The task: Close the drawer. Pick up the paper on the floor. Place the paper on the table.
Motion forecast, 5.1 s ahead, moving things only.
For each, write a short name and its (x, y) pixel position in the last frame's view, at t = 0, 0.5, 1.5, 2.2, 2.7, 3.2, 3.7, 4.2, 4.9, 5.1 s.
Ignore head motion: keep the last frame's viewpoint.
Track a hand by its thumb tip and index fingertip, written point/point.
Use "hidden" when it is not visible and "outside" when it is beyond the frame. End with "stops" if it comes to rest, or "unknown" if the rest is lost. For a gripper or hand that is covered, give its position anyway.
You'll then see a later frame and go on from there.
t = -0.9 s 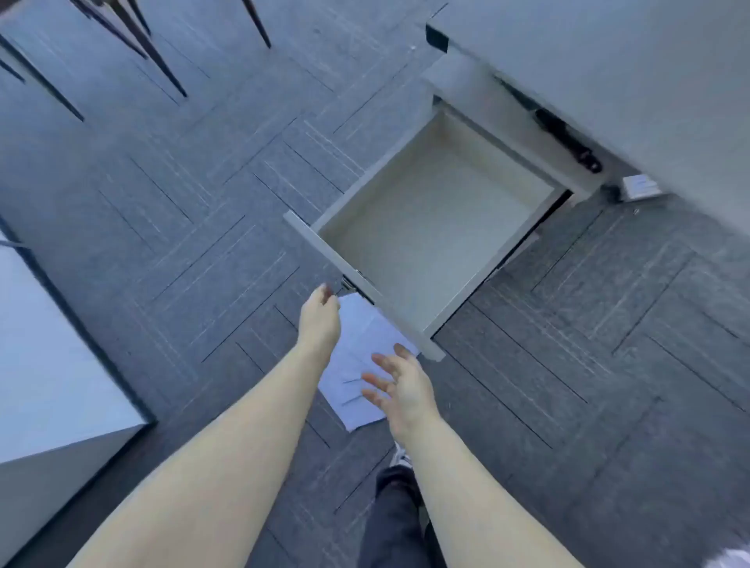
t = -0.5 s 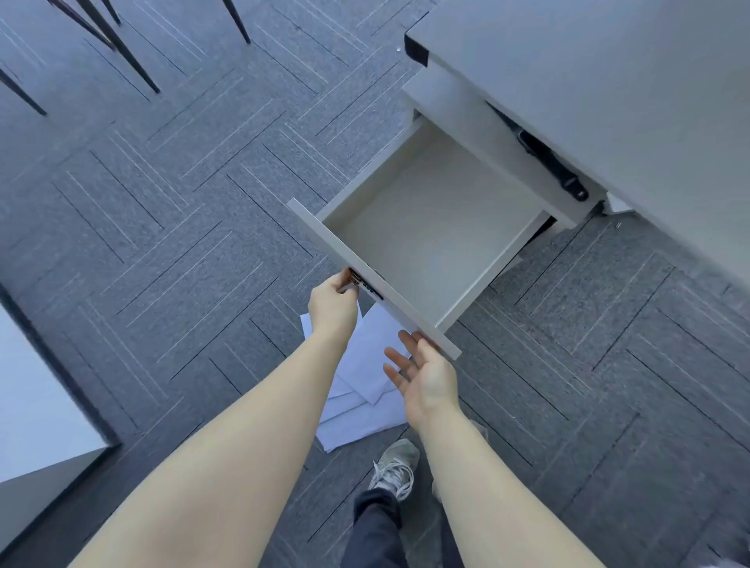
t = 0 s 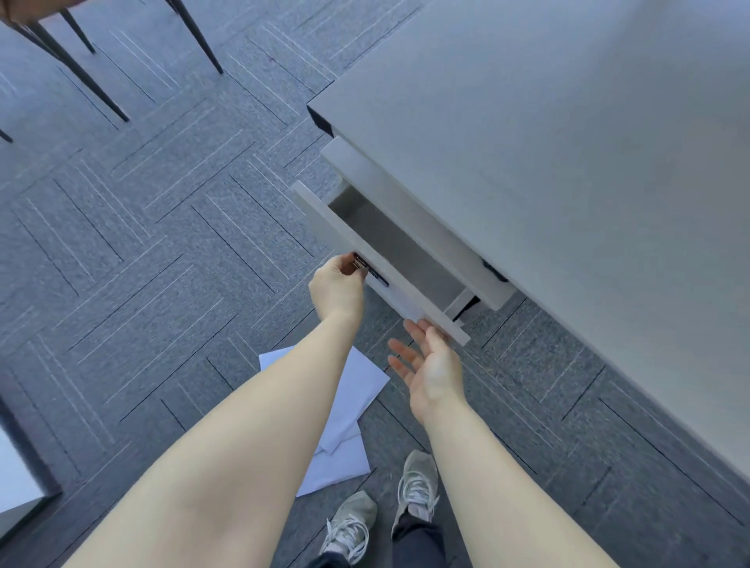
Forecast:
light gray drawer with lock: (387, 260) (408, 241) (401, 248) (401, 248) (401, 248) (401, 248) (401, 248) (401, 248) hidden hidden
stack of white paper sheets: (342, 416) (342, 416) (342, 416) (322, 414) (310, 419) (306, 433) (304, 423) (286, 312) outside outside
left hand: (365, 270)/(363, 257) (396, 242)/(391, 232) (249, 376)/(258, 377) (280, 386)/(274, 388) (295, 392)/(295, 391) (301, 408)/(291, 393) (298, 411)/(299, 403) (219, 324)/(216, 309) outside outside
right hand: (432, 330)/(418, 321) (460, 299)/(447, 288) (337, 385)/(331, 381) (344, 405)/(357, 411) (332, 412)/(345, 407) (332, 449)/(332, 461) (315, 434)/(323, 427) (265, 365)/(296, 361) unknown

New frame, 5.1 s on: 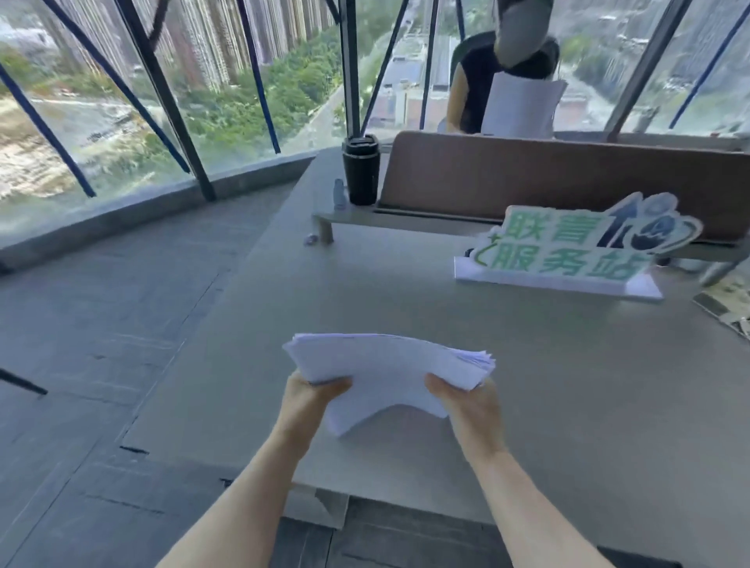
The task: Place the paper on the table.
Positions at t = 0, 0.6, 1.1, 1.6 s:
stack of white paper sheets: (389, 375) (398, 308) (396, 339) (306, 304)
left hand: (352, 383)/(348, 366) (356, 297)/(345, 294) (339, 344)/(338, 334) (255, 313)/(251, 312)
right hand: (430, 378)/(431, 361) (462, 315)/(453, 314) (451, 377)/(448, 372) (367, 325)/(363, 323)

